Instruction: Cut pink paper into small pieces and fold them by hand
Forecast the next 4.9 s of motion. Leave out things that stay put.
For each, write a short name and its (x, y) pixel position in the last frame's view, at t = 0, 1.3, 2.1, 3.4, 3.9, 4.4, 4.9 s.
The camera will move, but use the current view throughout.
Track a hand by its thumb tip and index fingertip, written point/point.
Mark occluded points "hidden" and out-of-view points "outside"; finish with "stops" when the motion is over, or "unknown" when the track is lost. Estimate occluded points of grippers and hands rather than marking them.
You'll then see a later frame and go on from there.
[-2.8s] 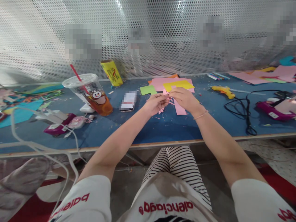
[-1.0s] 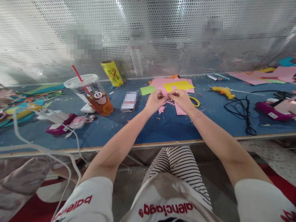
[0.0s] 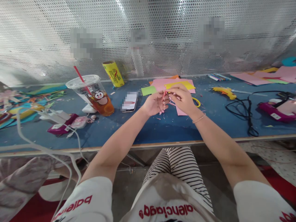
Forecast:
left hand: (165, 96)/(165, 95) (164, 96)/(164, 94) (166, 97)/(166, 95) (171, 96)/(168, 98) (171, 98)/(169, 98) stops
right hand: (171, 95)/(165, 92) (170, 97)/(164, 94) (172, 97)/(167, 97) (172, 98)/(172, 98) stops

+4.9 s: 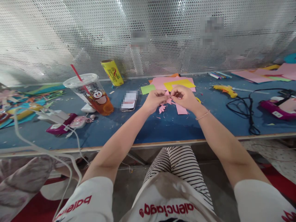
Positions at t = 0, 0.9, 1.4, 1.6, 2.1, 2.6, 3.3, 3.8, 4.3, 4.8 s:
small folded pink paper piece: (168, 96) (169, 97) (167, 98) (168, 96) (169, 96) (168, 96) (171, 105) stops
small pink paper piece: (162, 109) (162, 109) (162, 109) (162, 109) (162, 109) (162, 109) (162, 109) (162, 105) (164, 103) (165, 95)
left hand: (172, 97)/(170, 97) (172, 98)/(169, 100) (170, 96)/(168, 98) (171, 98)/(169, 100) (172, 96)/(170, 99) (169, 95)/(167, 99) (163, 109)/(159, 109) (163, 103)/(161, 108) (160, 104)/(162, 105) (165, 97)/(166, 93)
right hand: (172, 98)/(172, 98) (170, 96)/(172, 96) (169, 95)/(171, 98) (171, 96)/(174, 100) (171, 95)/(175, 99) (170, 95)/(173, 101) (171, 102)/(173, 107) (171, 101)/(167, 100) (168, 104)/(165, 105) (168, 96)/(169, 96)

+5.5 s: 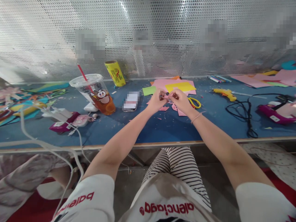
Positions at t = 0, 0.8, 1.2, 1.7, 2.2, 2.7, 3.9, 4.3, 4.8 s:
small pink paper piece: (168, 96) (164, 93) stops
left hand: (167, 101)/(166, 94) (167, 95)/(165, 95) (166, 94)/(164, 94) (166, 94)/(163, 94) (167, 94)/(163, 94) stops
right hand: (169, 97)/(170, 97) (169, 96)/(169, 93) (168, 97)/(165, 92) (168, 97)/(164, 92) (168, 98)/(165, 93) (169, 96)/(169, 95) stops

